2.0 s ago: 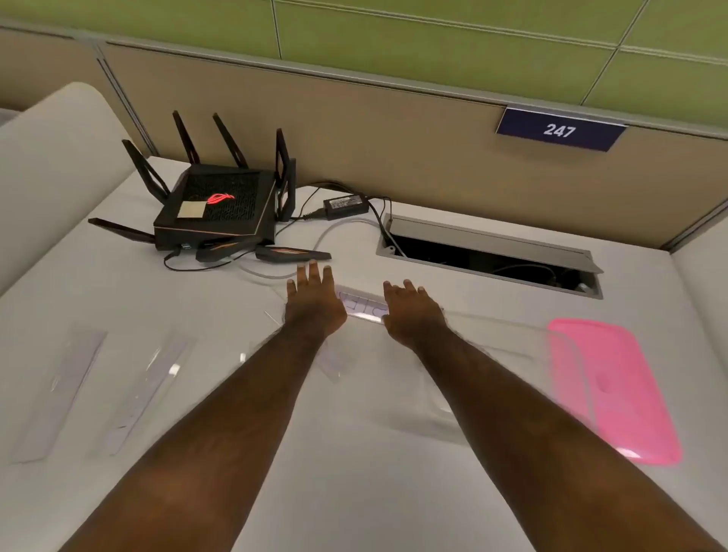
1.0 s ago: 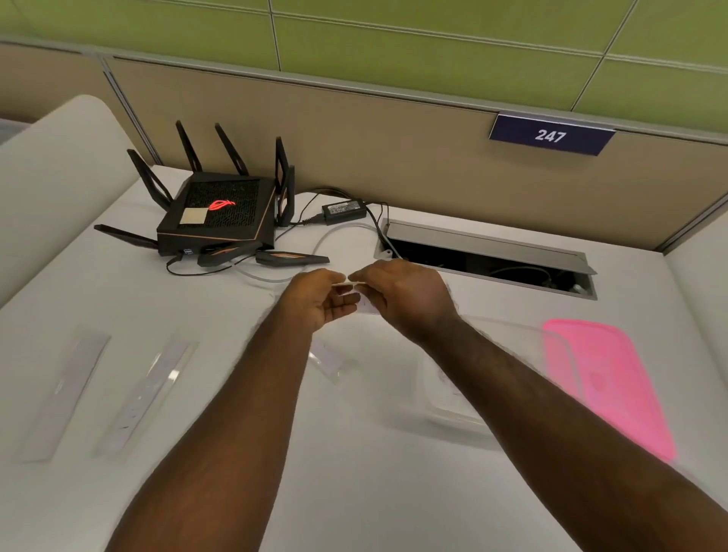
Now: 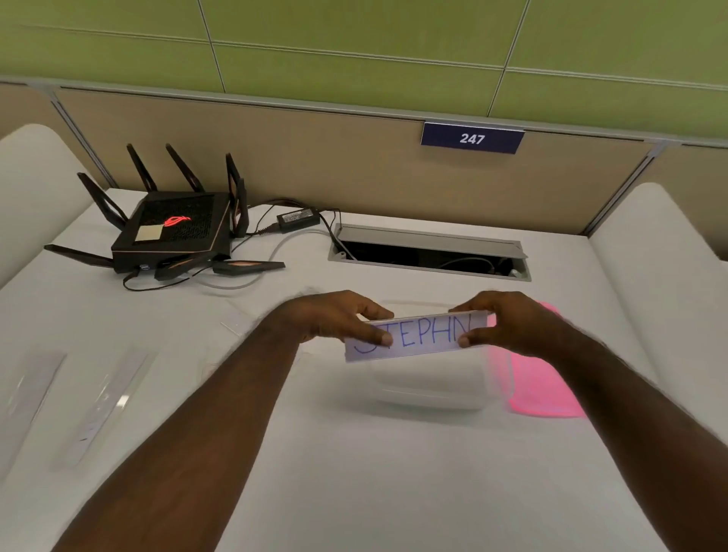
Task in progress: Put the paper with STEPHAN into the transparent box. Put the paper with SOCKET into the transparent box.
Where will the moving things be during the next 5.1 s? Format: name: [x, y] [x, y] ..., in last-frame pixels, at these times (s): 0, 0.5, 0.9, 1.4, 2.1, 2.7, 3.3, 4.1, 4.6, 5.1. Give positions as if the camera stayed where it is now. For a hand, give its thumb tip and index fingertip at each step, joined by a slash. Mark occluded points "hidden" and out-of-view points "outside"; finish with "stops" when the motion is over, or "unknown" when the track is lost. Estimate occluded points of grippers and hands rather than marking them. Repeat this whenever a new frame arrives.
STEPHN paper label in clear holder: [416, 336] [443, 364] [435, 378] [434, 384] stops
SOCKET paper label in clear holder: [269, 343] [269, 343] [269, 343] [269, 343] [269, 343] [254, 326] [312, 321] [440, 330] [437, 351] [438, 356]
left hand: [394, 336]/[395, 324] [404, 370]/[404, 340] [399, 380]/[396, 351] [414, 371]/[407, 350] [258, 323]/[243, 315] [272, 339]/[274, 341] [298, 305]/[308, 308] [400, 336]/[402, 307] [391, 345]/[387, 336] [400, 336]/[399, 329]
right hand: [457, 342]/[450, 313] [468, 377]/[474, 347] [468, 387]/[480, 362] [454, 385]/[468, 359] [318, 319]/[318, 304] [306, 375]/[283, 346] [354, 306]/[336, 270] [471, 337]/[469, 313] [470, 356]/[475, 340] [458, 350]/[467, 334]

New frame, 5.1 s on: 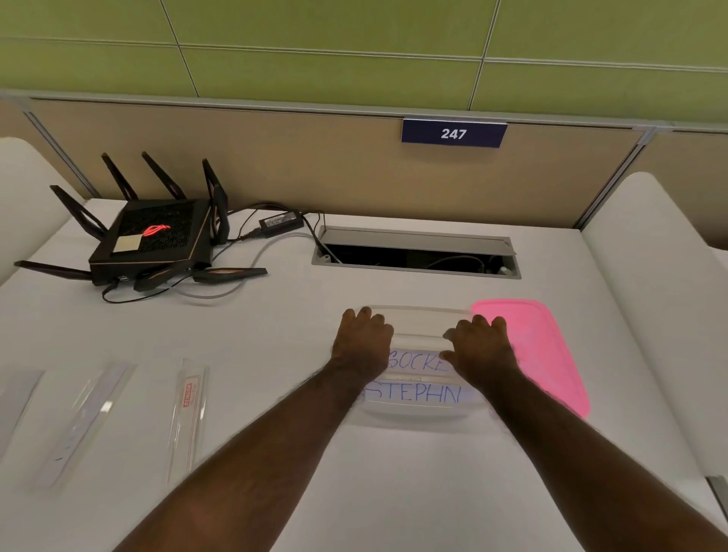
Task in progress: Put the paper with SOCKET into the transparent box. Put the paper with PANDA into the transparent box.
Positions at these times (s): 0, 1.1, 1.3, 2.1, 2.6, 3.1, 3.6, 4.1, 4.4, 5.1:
PANDA paper label in clear holder: [187, 421] [187, 421] [187, 421] [304, 345] [418, 337] [422, 358] stops
left hand: [380, 342]/[380, 335] [198, 490]/[168, 453] [192, 470]/[173, 437] [268, 355]/[269, 333] [373, 336]/[375, 312] [369, 366]/[364, 354] [387, 350]/[383, 328] [292, 352]/[266, 315] [209, 388]/[166, 358] [68, 478]/[34, 455]
right hand: [442, 355]/[452, 337] [221, 453]/[186, 409] [219, 444]/[184, 405] [355, 338]/[341, 301] [455, 343]/[457, 318] [456, 363]/[462, 343] [442, 353]/[451, 330] [329, 328]/[329, 290] [252, 361]/[247, 318] [116, 443]/[94, 399]

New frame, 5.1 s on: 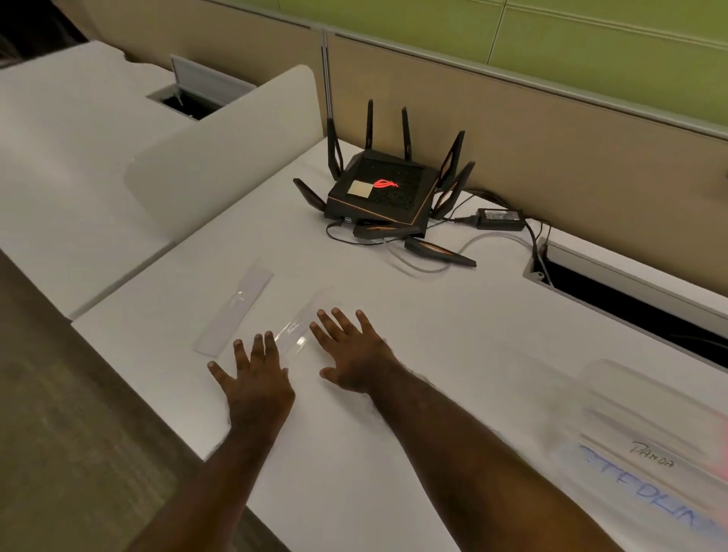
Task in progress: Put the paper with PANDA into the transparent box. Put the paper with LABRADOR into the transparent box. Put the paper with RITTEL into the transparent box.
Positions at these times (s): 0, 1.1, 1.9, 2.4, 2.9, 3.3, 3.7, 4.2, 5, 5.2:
LABRADOR paper label in clear holder: [296, 333] [483, 343] [688, 457] [658, 459] [653, 455] stops
RITTEL paper label in clear holder: [233, 310] [233, 310] [233, 310] [233, 310] [233, 310] [233, 310] [233, 310] [233, 310] [331, 326] [391, 335]
left hand: [281, 377]/[265, 345] [459, 371]/[457, 322] [651, 425]/[640, 395] [589, 436]/[583, 416] [594, 390]/[573, 342] [426, 366]/[402, 322] [314, 357]/[271, 321] [229, 356]/[201, 325] [301, 334]/[312, 325] [349, 329]/[359, 318]
right hand: [320, 368]/[314, 321] [533, 367]/[531, 323] outside [707, 488]/outside [662, 405]/[664, 370] [489, 359]/[488, 322] [354, 355]/[352, 310] [265, 370]/[254, 324] [387, 318]/[354, 280] [441, 337]/[421, 297]

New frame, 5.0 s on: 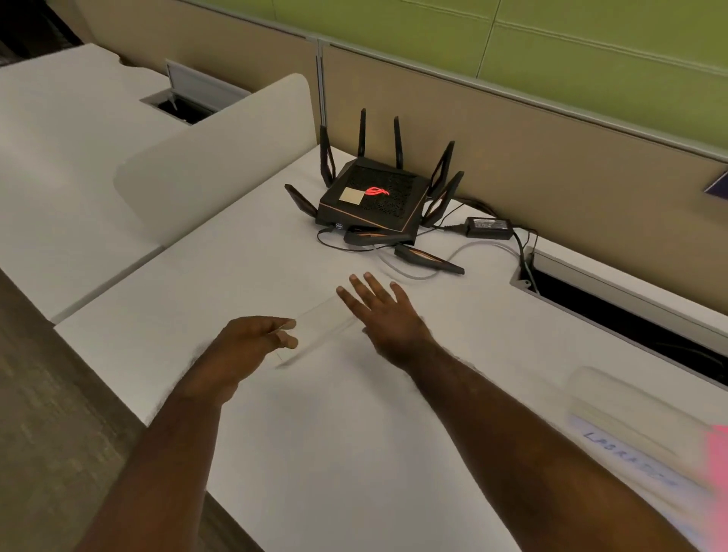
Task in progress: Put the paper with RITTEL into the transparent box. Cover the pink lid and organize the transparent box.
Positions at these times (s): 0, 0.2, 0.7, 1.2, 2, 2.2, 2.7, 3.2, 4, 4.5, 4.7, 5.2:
RITTEL paper label in clear holder: [318, 331] [373, 338] [559, 393] [647, 478] [627, 500] stops
pink plastic lid: [718, 484] [718, 484] [718, 484] [718, 484] [718, 484] [718, 484] outside outside [627, 448] [599, 438] [598, 438] [593, 426]
left hand: [288, 339]/[299, 330] [336, 335]/[346, 324] [517, 387]/[519, 347] [609, 454]/[599, 421] [674, 480]/[644, 449] outside outside outside [620, 455]/[614, 455] [563, 427]/[562, 419] [567, 417]/[568, 404] [567, 392]/[565, 380]
right hand: [375, 324]/[342, 286] [428, 343]/[409, 303] [628, 423]/[618, 384] [718, 521]/[721, 493] outside outside outside outside outside outside outside outside

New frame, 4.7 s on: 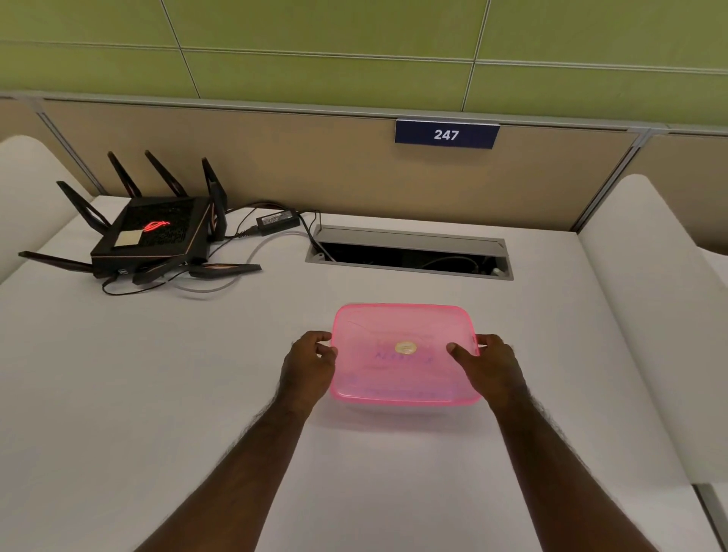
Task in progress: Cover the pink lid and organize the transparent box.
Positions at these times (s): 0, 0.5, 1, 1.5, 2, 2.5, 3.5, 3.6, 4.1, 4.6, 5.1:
left hand: [330, 349]/[331, 339] [329, 329]/[334, 321] [336, 302]/[329, 313] [334, 303]/[329, 312] [360, 303]/[356, 291] [361, 307]/[354, 297] [346, 345]/[334, 351] [342, 368]/[332, 372] [339, 371]/[332, 377] [352, 288]/[342, 306] [350, 291]/[340, 303]
right hand: [449, 343]/[476, 338] [448, 337]/[473, 333] [446, 340]/[460, 358] [459, 301]/[456, 324] [455, 302]/[460, 316] [454, 303]/[460, 316] [457, 368]/[461, 372] [461, 376]/[462, 382] [462, 375]/[465, 387] [456, 295]/[456, 317] [450, 303]/[458, 312]

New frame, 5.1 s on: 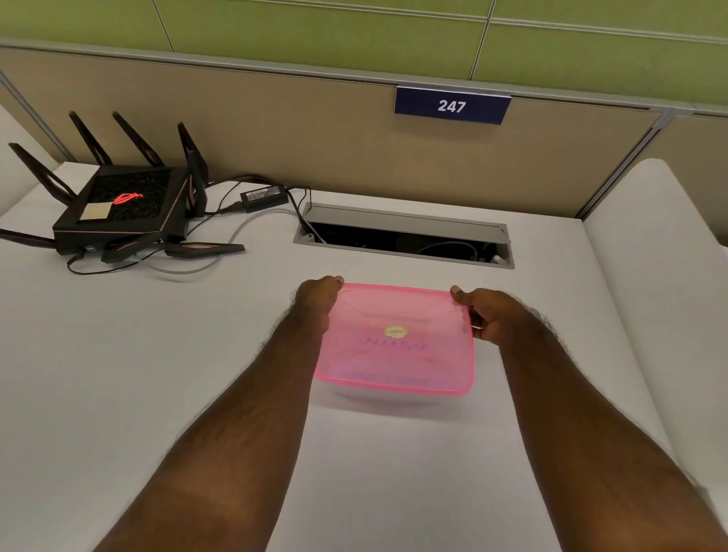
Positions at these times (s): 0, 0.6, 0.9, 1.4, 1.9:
LABRADOR paper label in clear holder: [394, 343] [394, 343] [394, 343] [372, 371] hidden
RITTEL paper label in clear holder: [389, 379] [389, 379] [389, 379] [367, 402] hidden
pink plastic lid: [395, 336] [396, 335] [396, 337] [375, 362] [327, 447]
transparent plastic box: [394, 347] [394, 347] [394, 347] [375, 372] [331, 453]
left hand: [341, 277]/[329, 289] [337, 276]/[331, 298] [321, 332]/[319, 341] [291, 389]/[293, 392] [227, 489]/[228, 486]
right hand: [449, 294]/[457, 303] [462, 287]/[457, 303] [470, 342]/[467, 346] [454, 397]/[451, 395] [415, 503]/[414, 491]

